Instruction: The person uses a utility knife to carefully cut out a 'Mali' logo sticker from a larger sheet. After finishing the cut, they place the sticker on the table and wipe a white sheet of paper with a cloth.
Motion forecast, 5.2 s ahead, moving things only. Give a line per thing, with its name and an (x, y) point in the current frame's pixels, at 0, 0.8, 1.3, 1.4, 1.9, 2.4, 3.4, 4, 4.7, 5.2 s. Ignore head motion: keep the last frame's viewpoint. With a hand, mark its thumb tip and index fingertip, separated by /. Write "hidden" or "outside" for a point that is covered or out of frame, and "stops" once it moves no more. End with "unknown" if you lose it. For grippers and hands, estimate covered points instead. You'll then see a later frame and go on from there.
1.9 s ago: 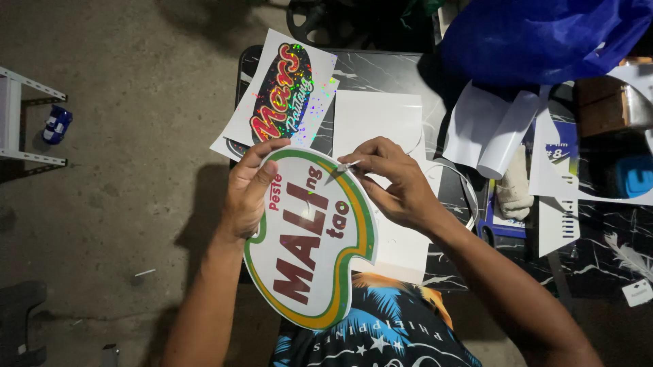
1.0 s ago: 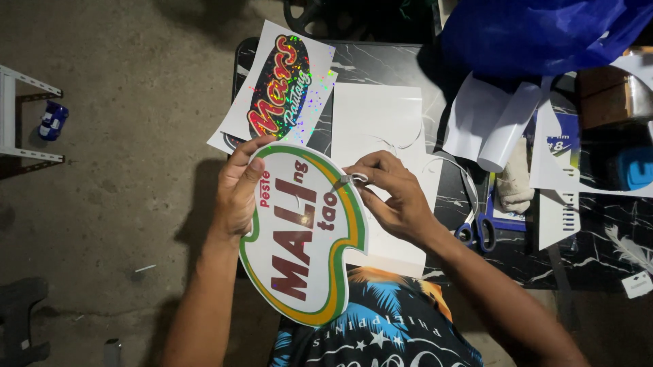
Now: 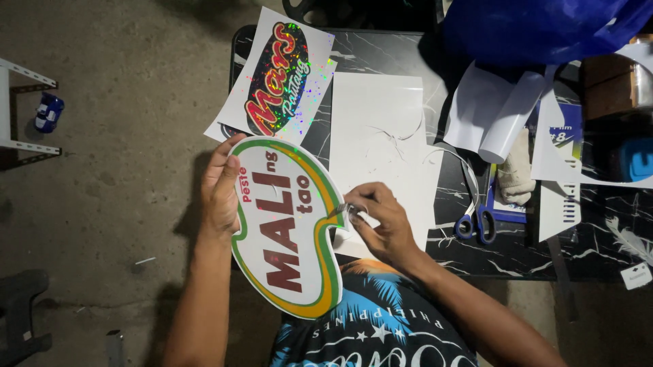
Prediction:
Mali logo sticker cutout: (287, 227) (276, 187) (319, 206) (308, 202) (300, 240) (300, 247) stops
yellow and black utility knife: (356, 209) (390, 175) (406, 158) (411, 164) (385, 165) (357, 160) (361, 166) (363, 171) (358, 175) (361, 189)
left hand: (233, 158)/(240, 139) (268, 136)/(267, 110) (303, 133)/(305, 112) (289, 132)/(296, 111) (285, 154)/(298, 135) (288, 160)/(303, 144) (284, 157)/(298, 140) (282, 158)/(298, 142) (275, 160)/(287, 142) (269, 162)/(282, 145)
right hand: (351, 219)/(344, 201) (393, 192)/(395, 181) (391, 157)/(407, 144) (398, 162)/(411, 153) (377, 174)/(375, 158) (354, 173)/(341, 155) (354, 179)/(344, 162) (357, 185)/(346, 169) (352, 186)/(343, 169) (356, 201)/(346, 184)

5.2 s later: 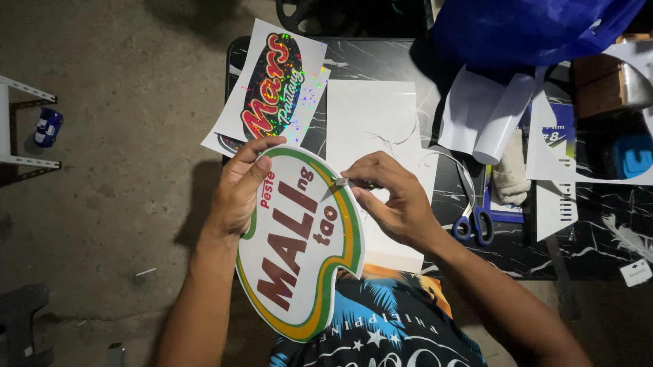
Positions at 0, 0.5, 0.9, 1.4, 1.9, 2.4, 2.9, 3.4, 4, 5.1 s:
Mali logo sticker cutout: (297, 241) (292, 239) (289, 239) (293, 237) (298, 222) (300, 226) (301, 225) (300, 225) (299, 225) (295, 229)
yellow and black utility knife: (358, 183) (361, 200) (362, 222) (366, 145) (375, 170) (367, 177) (366, 181) (368, 185) (366, 193) (359, 192)
left hand: (267, 159)/(280, 142) (259, 156)/(271, 139) (255, 157)/(264, 138) (276, 148)/(288, 132) (242, 142)/(249, 123) (239, 149)/(246, 128) (241, 149)/(248, 128) (241, 149)/(249, 128) (241, 151)/(249, 132) (236, 158)/(243, 141)
right hand: (353, 195)/(344, 178) (355, 211)/(349, 194) (356, 236)/(352, 221) (343, 160)/(349, 129) (376, 179)/(370, 161) (357, 190)/(354, 173) (359, 194)/(355, 178) (360, 197)/(354, 181) (361, 203)/(355, 189) (353, 203)/(349, 188)

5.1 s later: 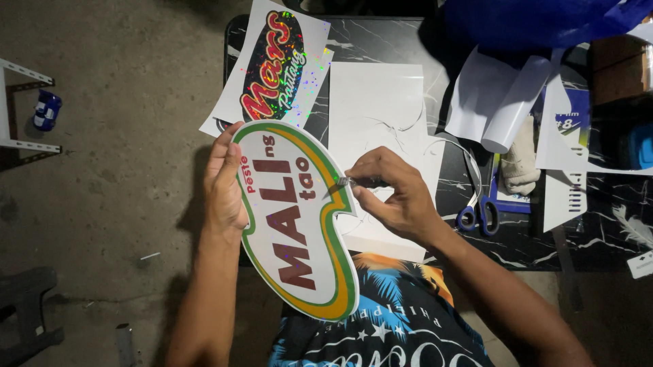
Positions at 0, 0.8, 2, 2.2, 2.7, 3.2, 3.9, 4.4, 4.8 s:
Mali logo sticker cutout: (295, 219) (293, 221) (295, 210) (318, 195) (367, 269) (379, 278) (378, 276) (376, 277) (371, 279)
yellow and black utility knife: (361, 181) (393, 199) (365, 177) (373, 162) (394, 190) (400, 194) (398, 195) (397, 199) (396, 204)
left hand: (233, 145)/(240, 128) (228, 153)/(233, 135) (222, 152)/(226, 134) (233, 165)/(238, 147) (281, 212)/(289, 192) (287, 226)/(291, 206) (282, 222)/(286, 200) stops
right hand: (355, 193)/(351, 177) (379, 210)/(378, 198) (360, 192)/(356, 177) (365, 201)/(372, 167) (388, 201)/(400, 182) (392, 200)/(410, 186) (393, 212)/(408, 190) (397, 222)/(409, 190) (395, 222)/(404, 199)

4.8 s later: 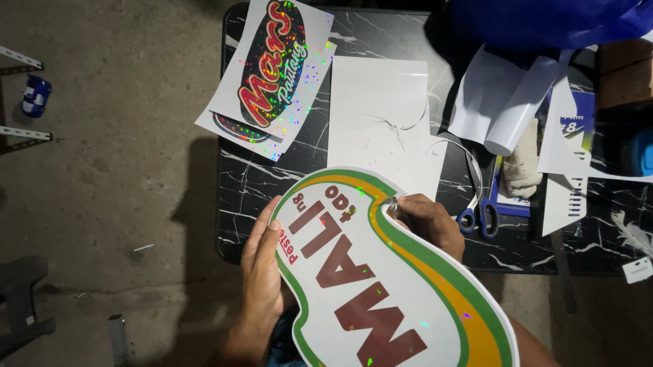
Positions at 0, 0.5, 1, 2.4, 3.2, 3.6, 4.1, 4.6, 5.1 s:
Mali logo sticker cutout: (367, 283) (363, 287) (358, 290) (353, 286) (350, 285) stops
yellow and black utility knife: (396, 209) (398, 218) (400, 222) (404, 227) (410, 229) (406, 230) (419, 218) (413, 221) (407, 231)
left hand: (275, 223)/(280, 198) (273, 223)/(279, 200) (274, 222)/(280, 199) (274, 213)/(282, 188) (271, 211)/(278, 182) (275, 210)/(283, 182) (276, 210)/(286, 184) stops
right hand: (394, 228)/(404, 205) (394, 237)/(403, 212) (394, 241)/(397, 219) (410, 242)/(402, 224) (411, 240)/(415, 228) (404, 234)/(409, 223) (416, 234)/(428, 214) (406, 226)/(415, 211) (402, 238)/(400, 225)

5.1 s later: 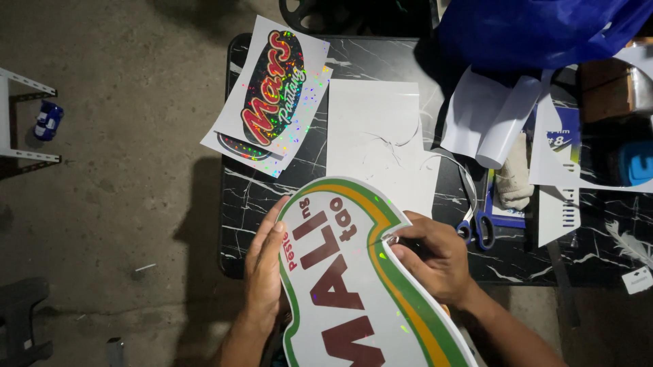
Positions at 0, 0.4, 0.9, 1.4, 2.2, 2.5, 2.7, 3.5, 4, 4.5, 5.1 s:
Mali logo sticker cutout: (346, 297) (347, 296) (344, 296) (356, 283) (346, 248) (335, 232) (336, 230) (335, 233) (327, 236) (344, 227) (362, 202)
yellow and black utility knife: (400, 241) (412, 232) (396, 242) (415, 216) (417, 187) (429, 179) (416, 184) (423, 192) (421, 190) (417, 206) (417, 214)
left hand: (279, 223)/(288, 199) (277, 224)/(288, 200) (275, 225)/(284, 199) (263, 223)/(264, 196) (245, 218)/(237, 187) (243, 213)/(230, 183) (245, 212)/(235, 178) (251, 210)/(243, 177) (263, 198)/(259, 161) (277, 198)/(292, 184) (293, 260)/(299, 238)
right hand: (395, 247)/(393, 235) (406, 246)/(407, 233) (389, 250)/(398, 231) (409, 227)/(415, 215) (388, 201)/(396, 206) (404, 181)/(397, 169) (387, 198)/(386, 187) (393, 199)/(396, 202) (399, 189)/(392, 167) (399, 195)/(394, 186) (417, 191)/(414, 186)

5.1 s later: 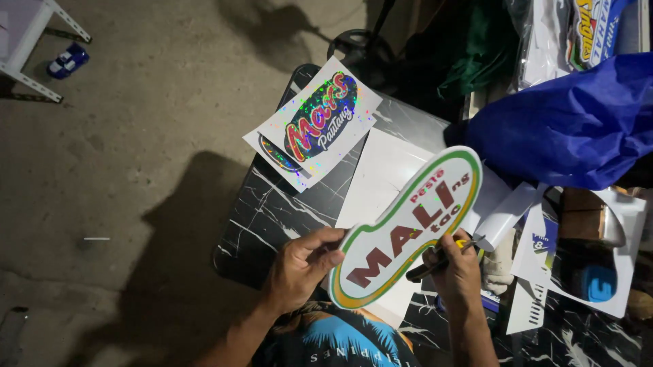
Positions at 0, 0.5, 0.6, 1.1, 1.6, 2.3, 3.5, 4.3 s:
Mali logo sticker cutout: (406, 228) (412, 230) (411, 230) (403, 234) (388, 229) (383, 224) (327, 275) (349, 287)
yellow and black utility knife: (441, 258) (441, 258) (441, 257) (433, 264) (417, 272) (431, 273) (424, 244) (403, 227)
left hand: (343, 256)/(348, 240) (347, 264)/(355, 247) (348, 264)/(357, 248) (347, 257)/(356, 237) (345, 235)/(349, 205) (322, 205)/(333, 186) (352, 225)/(361, 216) (376, 243)/(373, 245)
right hand: (448, 238)/(444, 233) (448, 235)/(443, 229) (449, 234)/(443, 229) (441, 238)/(436, 234) (424, 238)/(418, 239) (436, 239)/(428, 244) (436, 237)/(426, 228) (408, 236)/(385, 215)

